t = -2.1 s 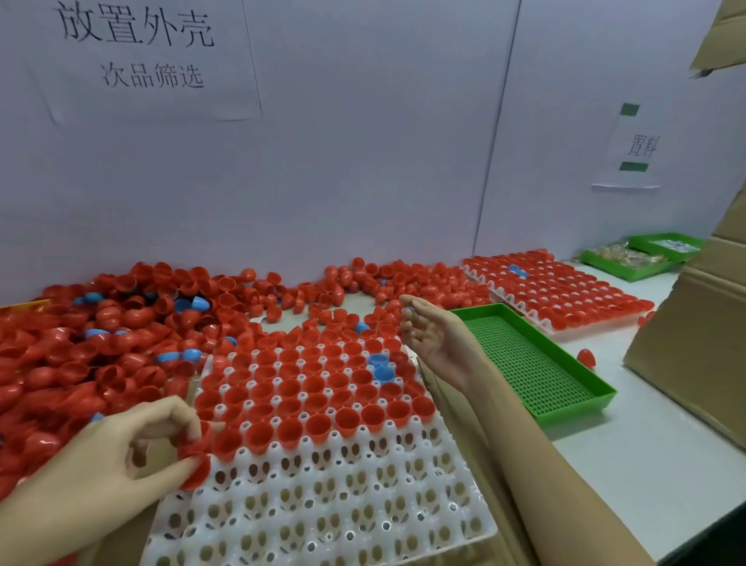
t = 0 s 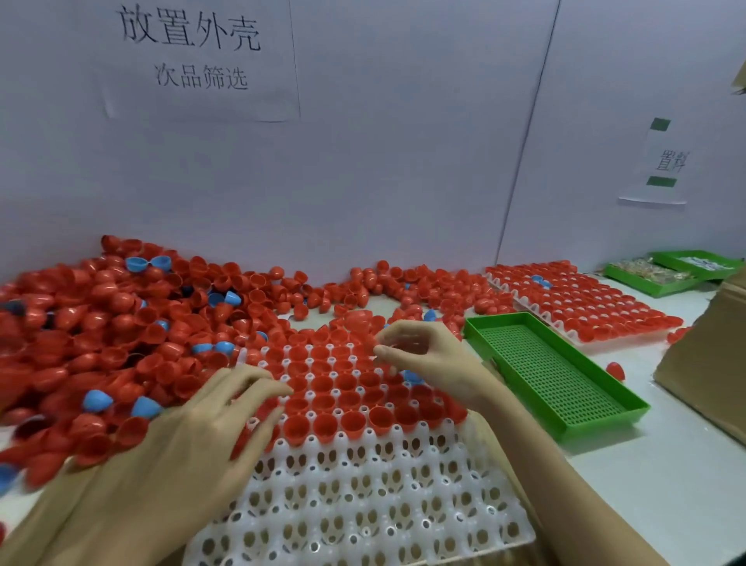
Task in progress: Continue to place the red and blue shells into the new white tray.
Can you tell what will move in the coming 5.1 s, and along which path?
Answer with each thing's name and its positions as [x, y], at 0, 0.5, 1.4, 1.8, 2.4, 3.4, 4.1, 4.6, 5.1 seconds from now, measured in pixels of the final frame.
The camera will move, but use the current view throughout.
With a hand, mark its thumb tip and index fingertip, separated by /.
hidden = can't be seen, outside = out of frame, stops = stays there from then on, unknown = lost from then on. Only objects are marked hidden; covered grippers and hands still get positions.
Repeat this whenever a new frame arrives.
red half shell: hidden hidden [228, 476] [229, 463] hidden [232, 460] stops
red half shell: hidden [311, 409] [264, 456] stops
red half shell: hidden [338, 410] [260, 497] [260, 489] stops
red half shell: hidden hidden hidden hidden hidden hidden [192, 341] [174, 364] [266, 388]
right hand: [375, 348]/[372, 346] [353, 411]/[340, 386] [415, 342]/[399, 339] [420, 340]/[405, 336] [420, 343]/[405, 339] [420, 342]/[405, 339] [419, 343]/[405, 340] [413, 342]/[398, 343] [283, 393]/[272, 364]

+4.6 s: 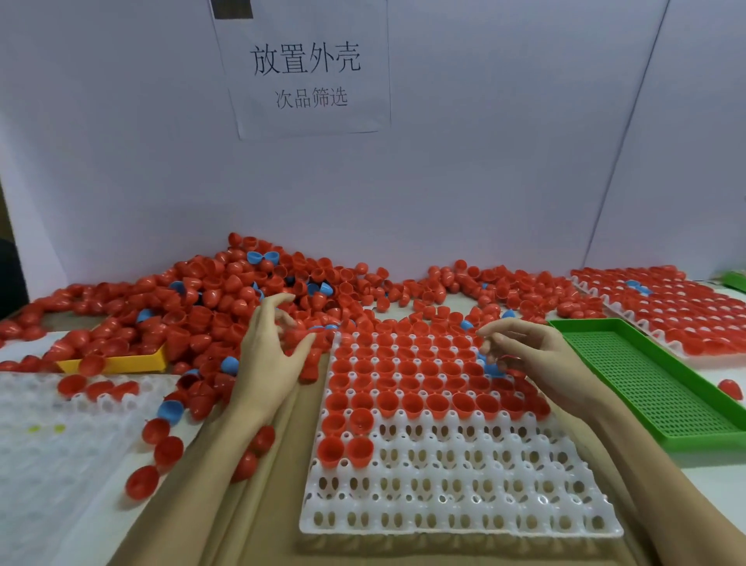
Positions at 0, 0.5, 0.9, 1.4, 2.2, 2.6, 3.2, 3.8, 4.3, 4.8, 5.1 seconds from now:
red half shell: [291, 336] [370, 359] [384, 380] [386, 420] stops
red half shell: hidden [369, 379] [383, 402] [388, 448] stops
red half shell: hidden hidden hidden hidden hidden hidden [461, 331] [402, 365] [413, 393] [398, 436] [411, 446]
red half shell: hidden hidden hidden hidden hidden hidden [473, 327] [446, 366] [441, 384] [437, 419] [436, 417]
red half shell: hidden hidden hidden hidden hidden hidden hidden [452, 388] [465, 401] [451, 427] [441, 439]
left hand: [312, 335]/[294, 299] [371, 360]/[364, 317] [365, 341]/[377, 338] [338, 348]/[330, 355] [335, 346]/[333, 340] [328, 346]/[325, 351] [320, 347]/[311, 349] [413, 372]/[406, 352] [404, 370]/[403, 377] [436, 421]/[419, 415] [435, 425]/[414, 424]
right hand: [495, 336]/[480, 335] [378, 368]/[369, 343] [389, 393]/[381, 385] [390, 446]/[393, 426] [490, 274]/[488, 272] [502, 300]/[491, 296] [471, 321]/[465, 319] [439, 363]/[432, 364] [444, 382]/[440, 366] [435, 403]/[431, 413] [418, 416]/[431, 422]

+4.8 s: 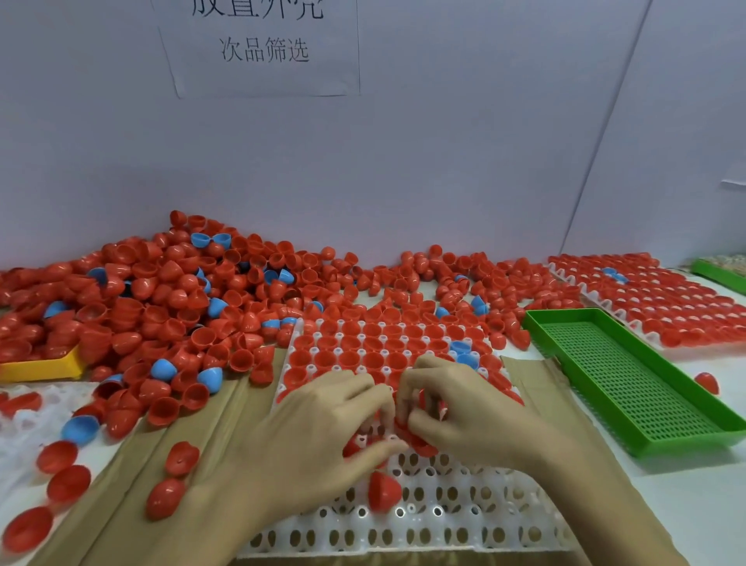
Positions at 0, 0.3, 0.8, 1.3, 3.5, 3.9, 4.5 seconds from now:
red half shell: [364, 449] [379, 460] [386, 451] stops
red half shell: [424, 445] [412, 459] [412, 456] [412, 456] hidden hidden [437, 446]
red half shell: [384, 491] [384, 491] [383, 490] [371, 400] hidden hidden hidden
red half shell: hidden hidden hidden hidden [464, 306] [456, 396] [433, 420]
left hand: [406, 438]/[387, 430] [405, 442]/[381, 440] [396, 499]/[395, 445] [370, 432]/[403, 376] [361, 399]/[358, 392] unknown
right hand: [407, 410]/[402, 424] [387, 427]/[402, 433] [434, 343]/[434, 368] [447, 332]/[447, 356] [466, 314]/[462, 306] [450, 387]/[442, 381] [435, 438]/[423, 410]

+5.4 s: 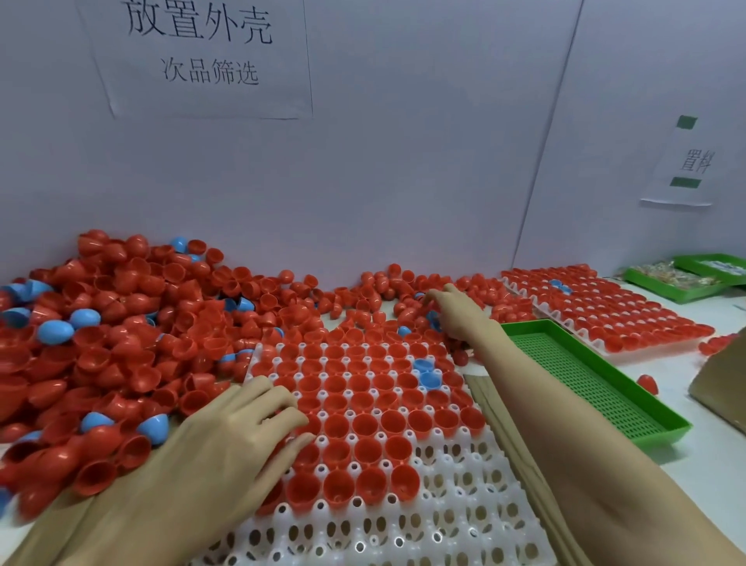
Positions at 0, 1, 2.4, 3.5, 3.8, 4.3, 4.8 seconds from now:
blue half shell: [434, 319] [435, 442] [428, 446] stops
red half shell: hidden hidden hidden [354, 387] [330, 411] [320, 404] [423, 418]
red half shell: hidden hidden hidden [366, 366] [360, 393] [351, 391] [428, 403]
left hand: [306, 438]/[305, 433] [307, 436]/[311, 432] [235, 406]/[242, 374] [368, 460]/[392, 403] [357, 428]/[355, 394] [338, 413]/[322, 391] [315, 408]/[309, 379]
right hand: [443, 319]/[425, 295] [434, 425]/[416, 426] [438, 315]/[431, 306] [371, 375]/[351, 366] [368, 379]/[345, 356] [366, 375]/[348, 370] [422, 397]/[416, 387]

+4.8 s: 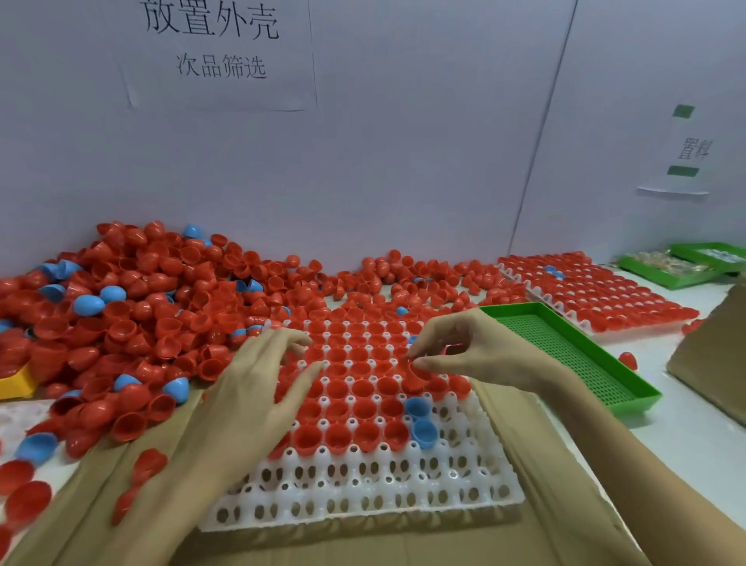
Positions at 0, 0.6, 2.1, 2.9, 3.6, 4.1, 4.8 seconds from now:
red half shell: [416, 380] [455, 415] [455, 421] stops
red half shell: [422, 369] [448, 395] hidden [445, 397] stops
left hand: [321, 368]/[316, 345] [277, 360]/[267, 358] [376, 402]/[379, 358] [322, 347]/[326, 332] [256, 331]/[277, 332] [263, 343]/[256, 353] [311, 369]/[313, 358]
right hand: [416, 363]/[411, 354] [450, 413]/[440, 403] [370, 366]/[357, 347] [410, 352]/[402, 345] [477, 392]/[470, 388] [417, 289]/[408, 279] [388, 310]/[384, 296]

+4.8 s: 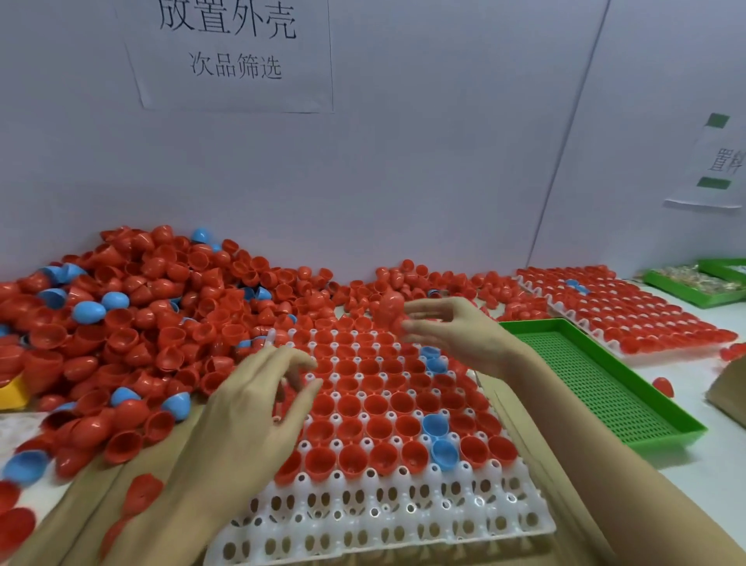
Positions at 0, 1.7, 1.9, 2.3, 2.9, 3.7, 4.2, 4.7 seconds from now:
red half shell: [390, 307] [441, 305] [439, 307] [429, 314] [315, 377] [295, 384] [261, 359] [295, 360]
left hand: [319, 391]/[322, 379] [239, 540]/[255, 486] [245, 522]/[266, 476] [231, 496]/[263, 469] [332, 384]/[328, 367] [314, 396]/[295, 368] [284, 369]/[246, 349] [290, 364]/[297, 352]
right hand: [401, 325]/[396, 310] [456, 325]/[443, 314] [459, 323]/[444, 312] [441, 332]/[436, 318] [331, 405]/[347, 402] [324, 334]/[325, 328] [287, 302]/[296, 310] [313, 363]/[319, 371]

